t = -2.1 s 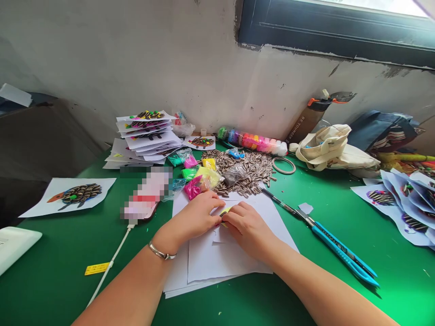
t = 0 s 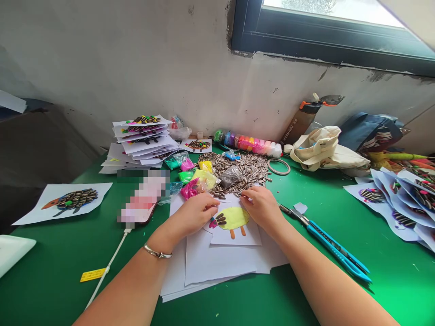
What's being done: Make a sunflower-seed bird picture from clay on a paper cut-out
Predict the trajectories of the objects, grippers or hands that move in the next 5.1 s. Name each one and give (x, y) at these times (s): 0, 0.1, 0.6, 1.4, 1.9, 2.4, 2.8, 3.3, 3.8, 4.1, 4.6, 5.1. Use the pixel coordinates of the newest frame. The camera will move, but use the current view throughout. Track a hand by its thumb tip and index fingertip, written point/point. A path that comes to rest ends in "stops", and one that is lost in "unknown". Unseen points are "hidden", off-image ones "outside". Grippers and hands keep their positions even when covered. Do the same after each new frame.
striped sunflower seed: (241, 197) (240, 196) (228, 206) (222, 213) stops
striped sunflower seed: hidden hidden hidden hidden hidden hidden hidden hidden hidden (239, 192) (235, 198) (227, 215)
right hand: (244, 197)/(242, 200) (243, 196)/(241, 200) (234, 206)/(228, 211) (229, 210)/(224, 215) (227, 210)/(223, 219) (232, 210)/(228, 218) (236, 206)/(230, 211) (243, 192)/(238, 193) (244, 194)/(240, 196) (242, 194)/(240, 197) (242, 199)/(237, 203) (236, 215)/(229, 222)

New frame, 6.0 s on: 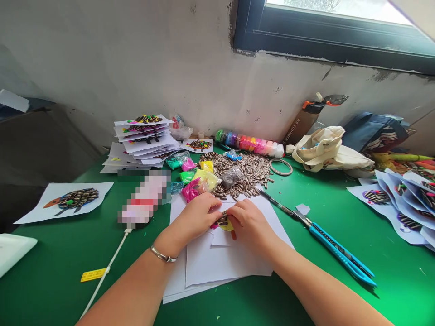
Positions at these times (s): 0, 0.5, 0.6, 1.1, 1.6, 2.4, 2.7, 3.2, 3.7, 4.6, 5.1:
striped sunflower seed: hidden hidden hidden hidden (236, 197) (232, 208) (231, 216) (228, 218) stops
right hand: (233, 218)/(232, 227) (237, 215)/(236, 223) (236, 218)/(238, 230) (236, 216)/(237, 226) (239, 199)/(237, 204) (240, 211)/(236, 217) (240, 218)/(233, 224) (237, 219)/(231, 226) (236, 220)/(234, 229) (238, 221)/(238, 234) (238, 220)/(238, 231)

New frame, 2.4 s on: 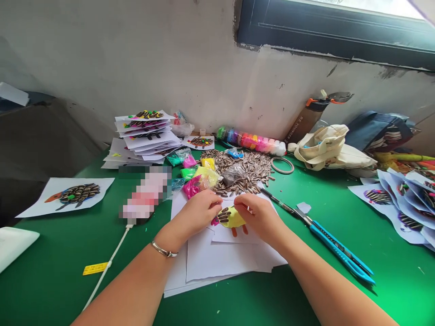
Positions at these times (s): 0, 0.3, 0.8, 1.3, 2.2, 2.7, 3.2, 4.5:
striped sunflower seed: (234, 205) (232, 213) (229, 215) stops
right hand: (241, 208)/(237, 214) (242, 215)/(234, 221) (239, 216)/(232, 223) (237, 217)/(235, 226) (239, 219)/(239, 230) (239, 218)/(239, 228) (240, 218)/(239, 230) (244, 218)/(238, 224)

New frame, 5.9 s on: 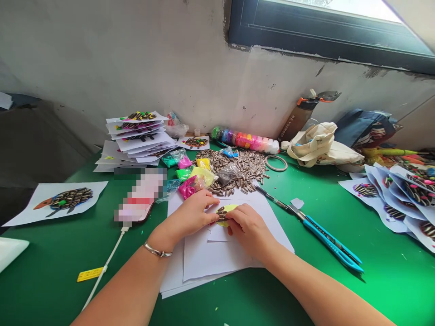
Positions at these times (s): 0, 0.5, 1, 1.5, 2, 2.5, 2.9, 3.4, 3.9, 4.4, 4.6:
striped sunflower seed: hidden hidden hidden hidden hidden hidden (222, 191) (231, 195) (225, 224) stops
left hand: (217, 215)/(212, 216) (217, 216)/(213, 216) (217, 216)/(217, 215) (217, 216)/(219, 212) (217, 216)/(217, 215) (218, 214)/(214, 217) (215, 209)/(212, 215) (218, 213)/(211, 217) (218, 217)/(214, 216) (219, 221)/(220, 213) (219, 220)/(221, 212)
right hand: (232, 220)/(229, 230) (235, 221)/(233, 231) (234, 221)/(232, 233) (233, 221)/(232, 232) (233, 219)/(232, 231) (243, 205)/(238, 210) (229, 194)/(227, 199) (239, 202)/(233, 207) (234, 225)/(227, 231) stops

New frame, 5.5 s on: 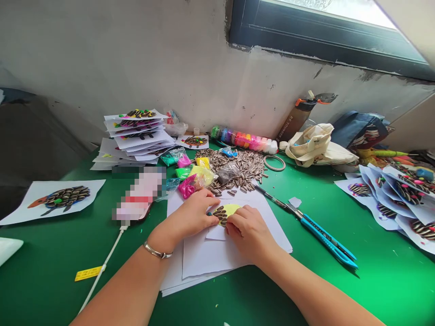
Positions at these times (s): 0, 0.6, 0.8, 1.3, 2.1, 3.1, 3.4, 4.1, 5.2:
left hand: (218, 219)/(221, 211) (219, 219)/(220, 213) (218, 220)/(221, 212) (220, 218)/(222, 210) (213, 204)/(221, 207) (214, 202)/(219, 202) (212, 198)/(215, 196) (209, 198)/(215, 198) (211, 200)/(215, 203)
right hand: (232, 222)/(229, 231) (229, 222)/(228, 230) (232, 221)/(230, 230) (238, 215)/(239, 226) (246, 206)/(238, 201) (246, 200)/(240, 202) (245, 199)/(239, 202) (232, 186)/(226, 191) (236, 184)/(230, 186)

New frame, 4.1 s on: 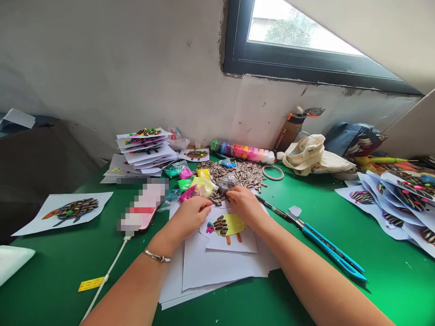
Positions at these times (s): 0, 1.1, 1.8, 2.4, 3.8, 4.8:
striped sunflower seed: hidden hidden hidden hidden (251, 188) (237, 198)
left hand: (210, 207)/(216, 207) (212, 209)/(216, 212) (211, 209)/(217, 211) (211, 209)/(216, 212) (213, 211)/(217, 216) (213, 212)/(219, 217)
right hand: (232, 195)/(227, 201) (236, 193)/(230, 196) (233, 204)/(234, 211) (232, 203)/(234, 208) (254, 189)/(250, 196) (242, 201)/(237, 202)

